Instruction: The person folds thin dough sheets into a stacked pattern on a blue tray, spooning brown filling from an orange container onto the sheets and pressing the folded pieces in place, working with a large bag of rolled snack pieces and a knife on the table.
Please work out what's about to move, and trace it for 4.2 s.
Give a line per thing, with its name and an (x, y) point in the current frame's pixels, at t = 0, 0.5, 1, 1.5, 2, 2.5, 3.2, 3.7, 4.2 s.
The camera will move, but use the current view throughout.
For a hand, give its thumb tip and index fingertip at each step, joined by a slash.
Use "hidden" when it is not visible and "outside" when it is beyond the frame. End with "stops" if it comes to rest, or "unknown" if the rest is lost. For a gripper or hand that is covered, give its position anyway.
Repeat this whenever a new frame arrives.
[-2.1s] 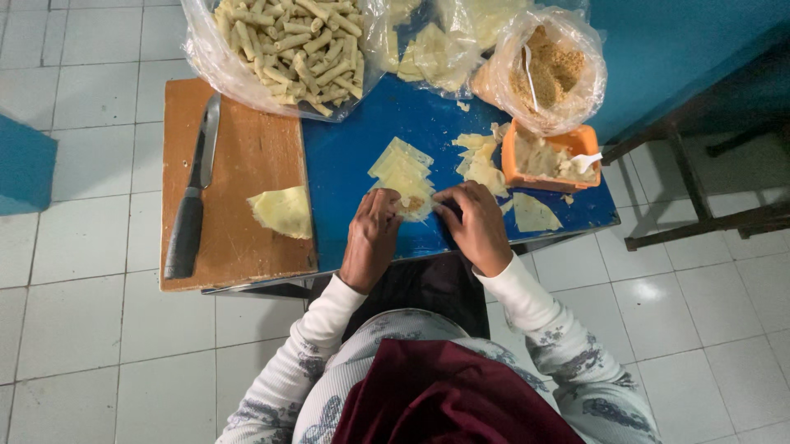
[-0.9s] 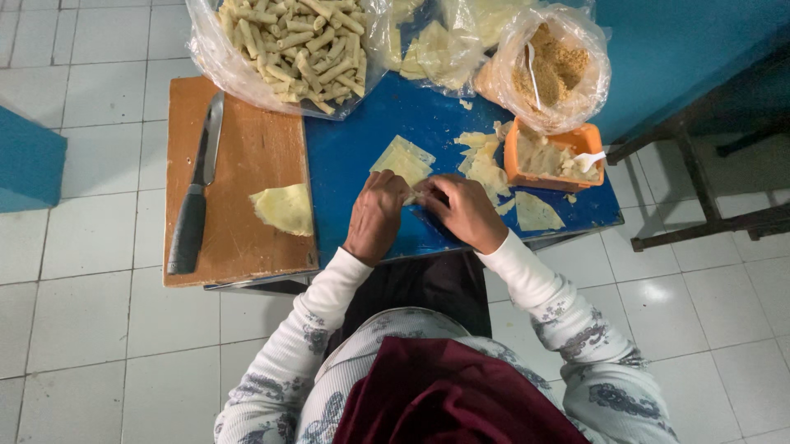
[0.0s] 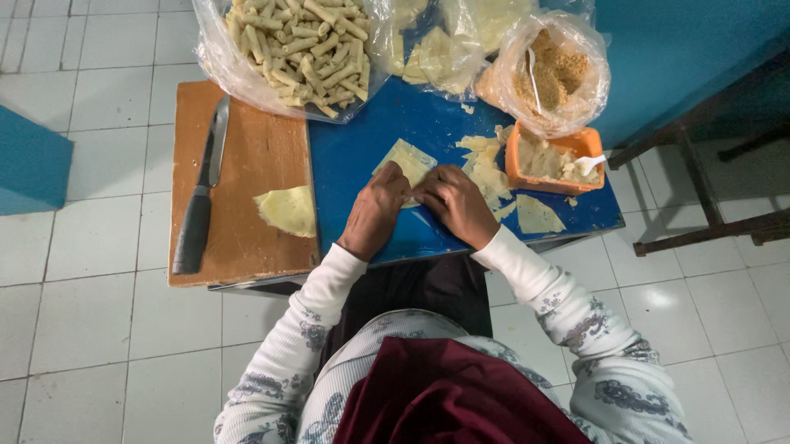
white plastic filling spoon: (533, 79) (533, 79) (533, 79) (533, 79) (533, 79) (535, 79) (567, 93) (554, 109) (547, 110)
left hand: (407, 192)/(408, 193) (411, 199)/(412, 191) (400, 210)/(398, 189) (417, 230)/(413, 197) (425, 231)/(425, 196) (423, 229)/(424, 197) (418, 230)/(421, 197) (417, 229)/(421, 198) (405, 217)/(406, 191)
right hand: (420, 197)/(414, 189) (418, 195)/(417, 185) (420, 196)/(406, 174) (410, 178)/(386, 145) (417, 4)/outside (544, 88)/(551, 85) (584, 110)/(584, 102) (570, 119)/(569, 111) (571, 130)/(569, 121)

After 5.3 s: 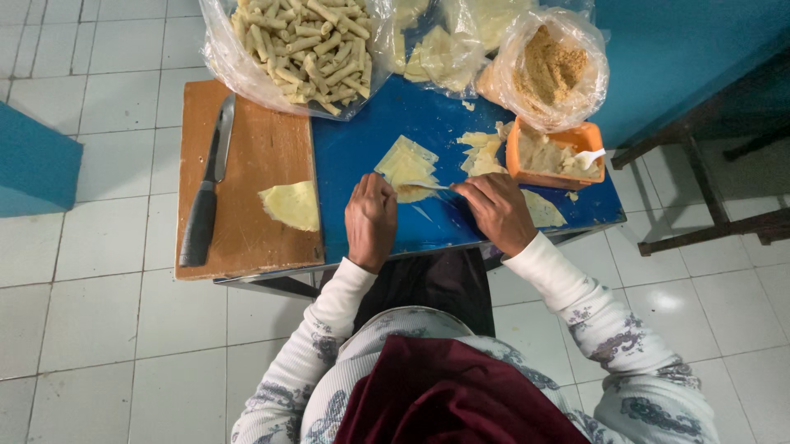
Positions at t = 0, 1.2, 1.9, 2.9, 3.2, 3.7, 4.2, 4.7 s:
white plastic filling spoon: (428, 186) (548, 102) stops
left hand: (389, 190)/(386, 193) (408, 204)/(397, 174) (411, 205)/(400, 177) (413, 206)/(403, 179) (411, 197)/(407, 182) (403, 174)/(405, 175) (404, 180)/(407, 174) (404, 171)/(402, 167)
right hand: (466, 194)/(457, 186) (451, 187)/(442, 180) (447, 190)/(439, 175) (431, 192)/(426, 181) (424, 178)/(424, 172) (422, 188)/(416, 174) (411, 181)/(411, 172) (409, 182)/(409, 172)

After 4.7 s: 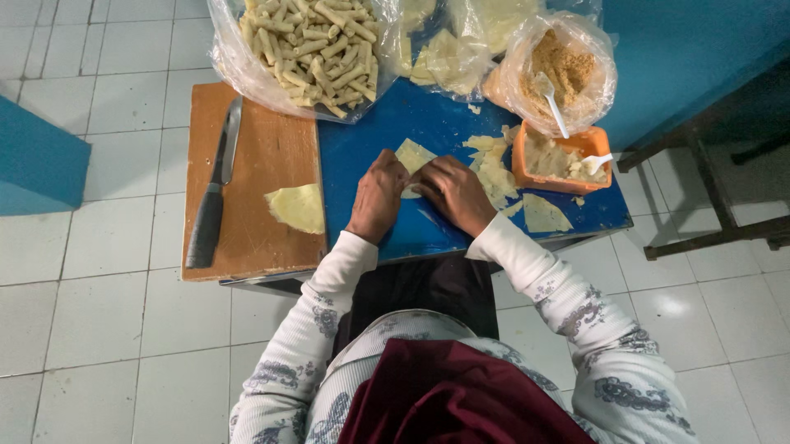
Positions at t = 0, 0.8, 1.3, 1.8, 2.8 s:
left hand: (409, 174)/(407, 170) (407, 202)/(407, 179) (421, 218)/(420, 184) (426, 215)/(427, 182) (420, 215)/(422, 185)
right hand: (414, 184)/(414, 175) (422, 172)/(401, 148) (396, 158)/(377, 134) unknown

